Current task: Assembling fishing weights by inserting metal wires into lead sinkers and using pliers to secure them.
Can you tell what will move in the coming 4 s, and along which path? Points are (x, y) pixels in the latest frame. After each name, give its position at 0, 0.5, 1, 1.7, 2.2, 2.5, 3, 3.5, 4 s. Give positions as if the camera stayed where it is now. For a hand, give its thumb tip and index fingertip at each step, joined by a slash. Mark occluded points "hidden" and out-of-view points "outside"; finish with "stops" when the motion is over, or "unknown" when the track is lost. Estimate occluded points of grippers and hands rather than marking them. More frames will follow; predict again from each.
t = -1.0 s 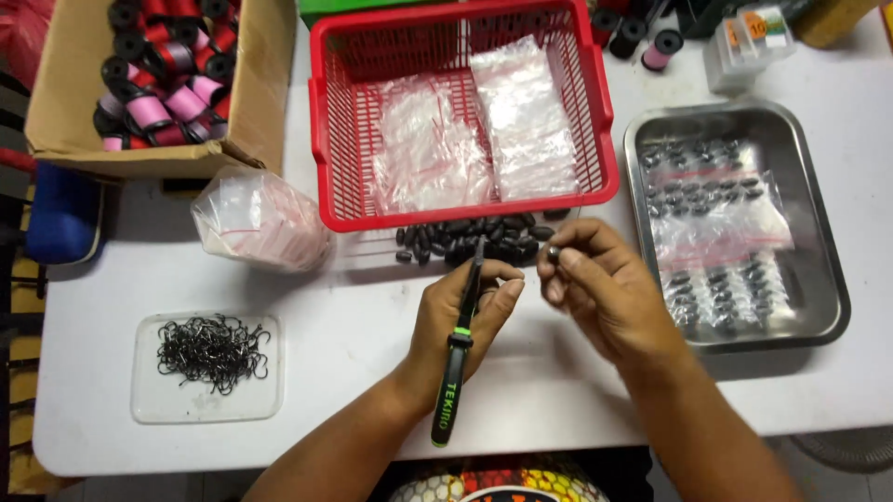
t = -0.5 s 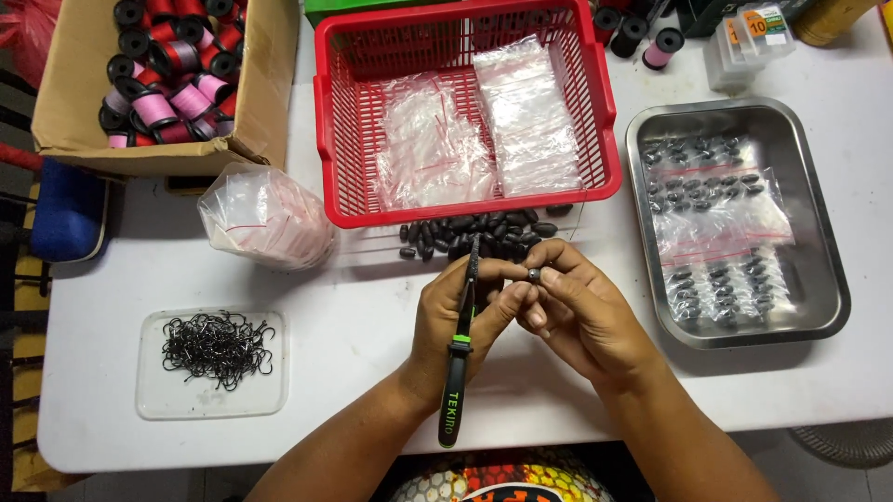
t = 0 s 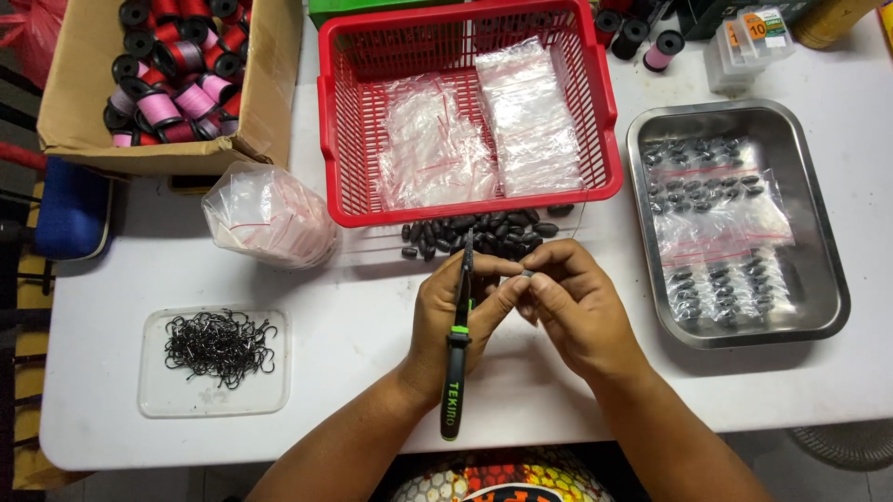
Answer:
black and green pliers: (458, 335) (445, 302) (441, 301) (445, 303) (465, 310) (511, 299) (512, 320) (510, 337) (454, 330)
dark oval lead sinker: (529, 275) (523, 277) (525, 275) (530, 274) (581, 255) (567, 294) (559, 314) (559, 330) (657, 318)
left hand: (527, 278)/(518, 265) (517, 268)/(514, 267) (515, 262)/(517, 266) (532, 264)/(527, 263) (516, 285)/(513, 259) (499, 298)/(516, 253) (503, 321)/(526, 279) (512, 357)/(517, 333) (459, 356)/(464, 323)
right hand: (539, 279)/(530, 265) (527, 286)/(529, 273) (528, 284)/(529, 269) (542, 277)/(526, 264) (594, 256)/(580, 242) (580, 299)/(568, 286) (570, 317)/(555, 311) (553, 336)/(538, 327) (672, 328)/(666, 313)

